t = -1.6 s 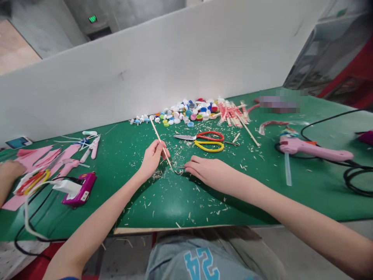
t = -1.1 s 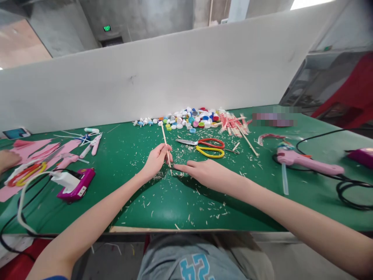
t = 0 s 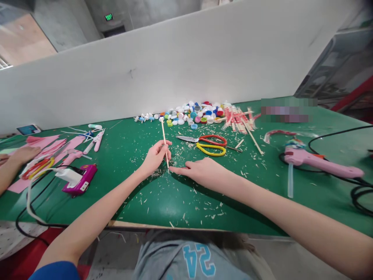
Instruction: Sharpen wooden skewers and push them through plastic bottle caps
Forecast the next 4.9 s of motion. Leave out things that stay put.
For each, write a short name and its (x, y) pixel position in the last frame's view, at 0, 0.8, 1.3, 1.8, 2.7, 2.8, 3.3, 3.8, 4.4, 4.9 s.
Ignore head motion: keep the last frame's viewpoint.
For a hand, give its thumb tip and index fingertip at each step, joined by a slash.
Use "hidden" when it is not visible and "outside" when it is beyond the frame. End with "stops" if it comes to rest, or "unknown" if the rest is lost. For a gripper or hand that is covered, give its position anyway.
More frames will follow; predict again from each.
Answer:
right hand: (194, 170)/(171, 168) (180, 174)/(170, 169) (180, 174)/(170, 170) (180, 176)/(170, 173) (181, 176)/(171, 170) (181, 176)/(171, 170) (180, 177)/(171, 174) (182, 175)/(172, 170) (184, 179)/(172, 171) (186, 176)/(175, 171)

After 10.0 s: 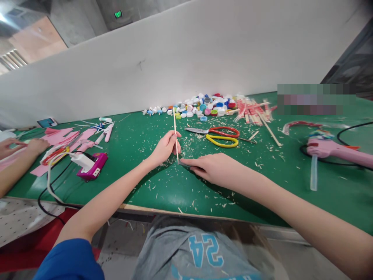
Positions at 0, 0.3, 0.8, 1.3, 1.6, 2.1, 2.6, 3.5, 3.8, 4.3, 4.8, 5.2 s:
red and black utility knife: (189, 166) (190, 164) (189, 166) (189, 167) (190, 164) (189, 165) (189, 162) (187, 159) (185, 159) stops
right hand: (193, 168)/(182, 163) (194, 166)/(183, 159) (193, 168)/(182, 162) (196, 169)/(183, 164) (194, 167)/(184, 160) (194, 168)/(183, 162) (194, 167)/(183, 157) (187, 161)/(190, 161) (186, 162)/(186, 160) (180, 161)/(189, 163) stops

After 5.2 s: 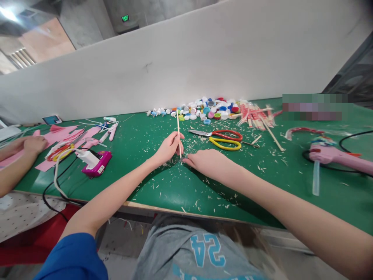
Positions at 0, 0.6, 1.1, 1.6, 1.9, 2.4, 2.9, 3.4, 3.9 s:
red and black utility knife: (186, 161) (188, 160) (206, 160) (188, 161) (187, 160) (187, 162) (186, 162) (206, 159) (208, 159)

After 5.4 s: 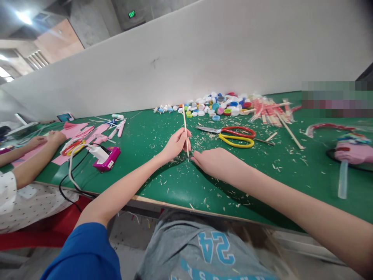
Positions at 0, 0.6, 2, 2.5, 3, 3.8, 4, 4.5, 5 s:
red and black utility knife: (194, 157) (194, 157) (217, 160) (217, 161) (217, 161) (193, 157) stops

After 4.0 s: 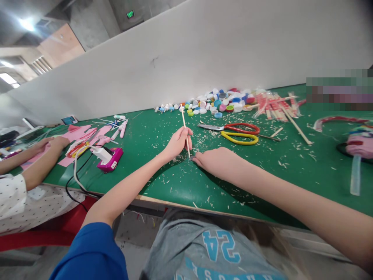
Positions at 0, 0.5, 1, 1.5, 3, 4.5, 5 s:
wooden skewer: (186, 133) (186, 133) (186, 132) (186, 132) (192, 141) (206, 146) (233, 133)
red and black utility knife: (195, 157) (196, 159) (195, 157) (196, 158) (217, 131) (239, 138) (260, 120)
left hand: (188, 127)/(192, 135) (188, 127)/(192, 135) (188, 127)/(192, 134) (188, 127)/(192, 135) (197, 140)/(202, 138) (201, 146)/(213, 146) (198, 134)/(207, 135)
right hand: (195, 159)/(203, 162) (195, 160)/(203, 163) (194, 160)/(200, 159) (195, 160)/(203, 164) (217, 132)/(217, 133) (222, 112)/(226, 119) (254, 94)/(256, 100)

